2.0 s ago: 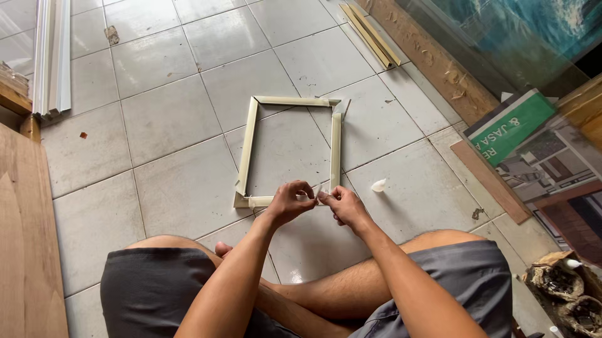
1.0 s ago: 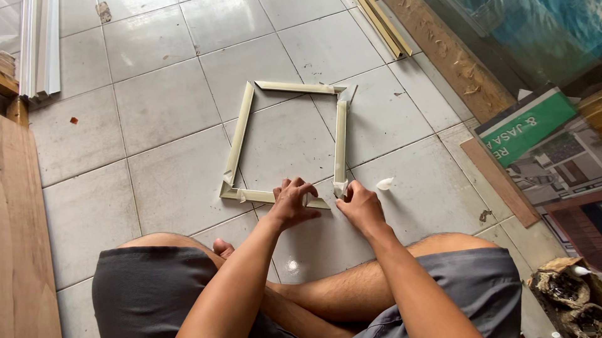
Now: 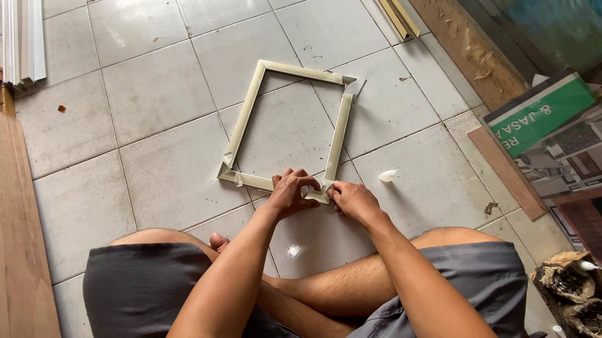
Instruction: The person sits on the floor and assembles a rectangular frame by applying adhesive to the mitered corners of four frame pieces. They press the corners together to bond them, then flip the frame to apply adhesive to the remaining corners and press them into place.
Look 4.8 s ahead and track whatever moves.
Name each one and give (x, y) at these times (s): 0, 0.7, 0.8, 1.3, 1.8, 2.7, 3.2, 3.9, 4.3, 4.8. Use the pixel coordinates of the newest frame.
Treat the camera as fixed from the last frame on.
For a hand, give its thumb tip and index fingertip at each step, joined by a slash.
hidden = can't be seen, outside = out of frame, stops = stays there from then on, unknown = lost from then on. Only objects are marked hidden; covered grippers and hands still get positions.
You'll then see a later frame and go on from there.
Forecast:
cream rectangular picture frame: (290, 129) (295, 128) (295, 129) (286, 130) (282, 127) (279, 131) (267, 135) (260, 141) stops
small white glue bottle: (388, 176) (388, 176) (388, 176) (388, 176) (388, 176) (388, 176) (388, 176) (346, 193) (347, 190) (347, 186)
left hand: (315, 205)/(318, 192) (315, 206)/(318, 194) (314, 205)/(317, 193) (315, 205)/(316, 186) (313, 208)/(334, 180) (313, 203)/(333, 175) (317, 199)/(330, 169) (320, 194)/(326, 163) stops
right hand: (331, 192)/(332, 202) (331, 191)/(332, 199) (331, 191)/(331, 200) (330, 191)/(331, 198) (331, 193)/(333, 199) (337, 199)/(334, 208) (396, 192)/(418, 182) (339, 186)/(339, 190) (341, 183)/(338, 188) (340, 181)/(340, 184)

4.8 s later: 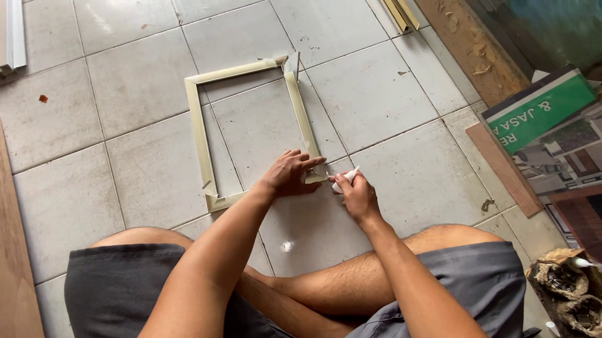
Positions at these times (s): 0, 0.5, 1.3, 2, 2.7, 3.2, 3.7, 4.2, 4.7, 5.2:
left hand: (317, 186)/(325, 159) (318, 186)/(323, 153) (319, 186)/(325, 158) (315, 187)/(323, 160) (313, 184)/(323, 164) (314, 184)/(321, 168) (313, 184)/(319, 170) (314, 184)/(318, 171) stops
right hand: (337, 175)/(337, 179) (332, 173)/(331, 176) (336, 167)/(332, 173) (337, 171)/(337, 177) (335, 173)/(334, 178) (334, 174)/(334, 180) (332, 175)/(333, 179) (339, 179)/(342, 179) (337, 192)/(345, 186) (335, 196)/(342, 195)

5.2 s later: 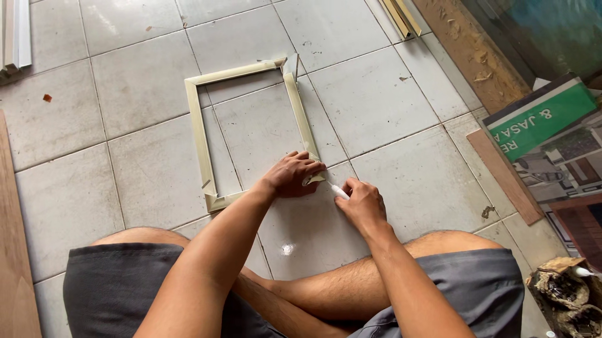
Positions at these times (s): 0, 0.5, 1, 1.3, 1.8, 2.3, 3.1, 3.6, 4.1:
small white glue bottle: (340, 192) (340, 192) (340, 191) (340, 192) (339, 191) (340, 191) (373, 164) stops
right hand: (338, 198)/(344, 197) (337, 198)/(342, 197) (337, 199)/(343, 198) (337, 198)/(342, 198) (337, 198)/(343, 197) (337, 197)/(344, 197) (328, 187)/(335, 177) (332, 184)/(328, 169) (351, 173)/(344, 182)

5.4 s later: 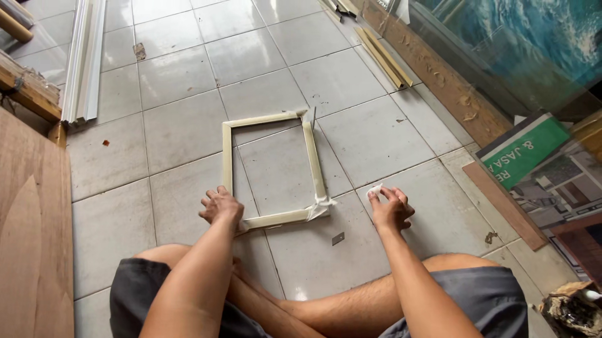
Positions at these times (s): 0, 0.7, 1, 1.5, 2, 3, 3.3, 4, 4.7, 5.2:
cream rectangular picture frame: (273, 172) (287, 200) (285, 190) (285, 171) (280, 176) (273, 174) stops
small white glue bottle: (374, 192) (365, 185) (371, 187) (366, 189) (366, 197) stops
left hand: (235, 206)/(221, 195) (262, 163)/(267, 152) (356, 162)/(335, 144) (326, 222)/(345, 188) (317, 235)/(320, 224) (324, 229)/(327, 199) (328, 210)/(327, 205) (319, 200)/(316, 198) (319, 223)/(320, 202) (319, 224)/(320, 206)
right hand: (371, 196)/(379, 192) (362, 187)/(365, 187) (367, 189)/(369, 191) (360, 192)/(363, 188) (361, 204)/(367, 195) (333, 210)/(333, 209) (338, 200)/(337, 201) (341, 215)/(338, 210) (334, 218)/(337, 214) (339, 218)/(342, 212)

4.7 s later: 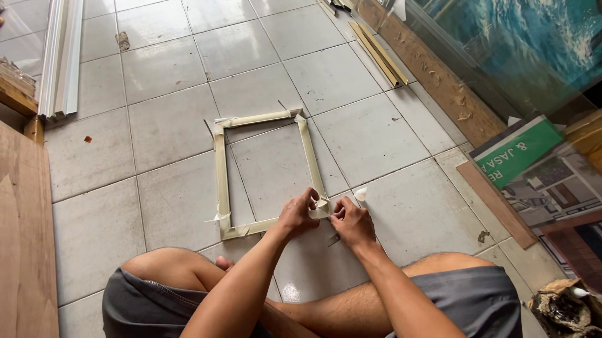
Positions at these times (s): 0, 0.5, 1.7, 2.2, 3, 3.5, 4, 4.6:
cream rectangular picture frame: (268, 173) (267, 173) (269, 174) (270, 171) (280, 164) stops
left hand: (316, 222)/(317, 201) (317, 223)/(317, 205) (315, 216)/(311, 217) (320, 224)/(312, 209) (316, 227)/(318, 215) (317, 227)/(317, 214) (317, 226)/(317, 215) (320, 225)/(320, 198)
right hand: (332, 218)/(335, 213) (336, 217)/(339, 210) (335, 204)/(337, 203) (327, 205)/(331, 214) (329, 210)/(333, 220) stops

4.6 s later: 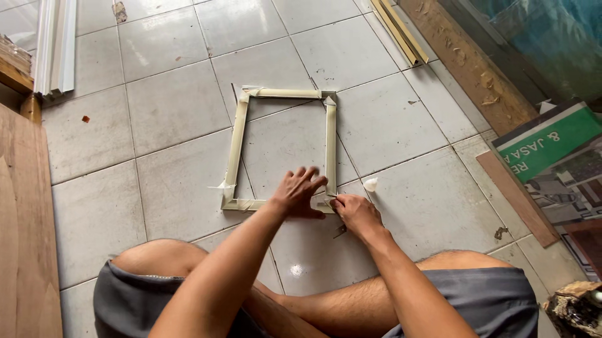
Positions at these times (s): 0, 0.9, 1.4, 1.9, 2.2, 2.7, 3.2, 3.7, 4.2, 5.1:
cream rectangular picture frame: (282, 150) (282, 149) (283, 149) (281, 148) (281, 147) (282, 148) (281, 148) (277, 152) (261, 154) (260, 155)
small white glue bottle: (371, 185) (371, 185) (371, 185) (371, 185) (371, 185) (371, 185) (371, 185) (371, 185) (366, 183) (349, 196)
left hand: (323, 215)/(324, 186) (318, 216)/(339, 183) (318, 216)/(338, 183) (319, 216)/(338, 183) (318, 216)/(337, 183) (318, 216)/(337, 182) (319, 216)/(337, 184) (320, 215)/(335, 182) (322, 207)/(326, 173) (322, 206)/(325, 172)
right hand: (334, 200)/(336, 209) (339, 201)/(343, 215) (337, 203)/(334, 220) (334, 203)/(334, 221) (333, 203)/(334, 219) (332, 202)/(334, 220) (333, 202)/(334, 220) (342, 209)/(341, 218) (361, 190)/(368, 182) (346, 191)/(345, 195)

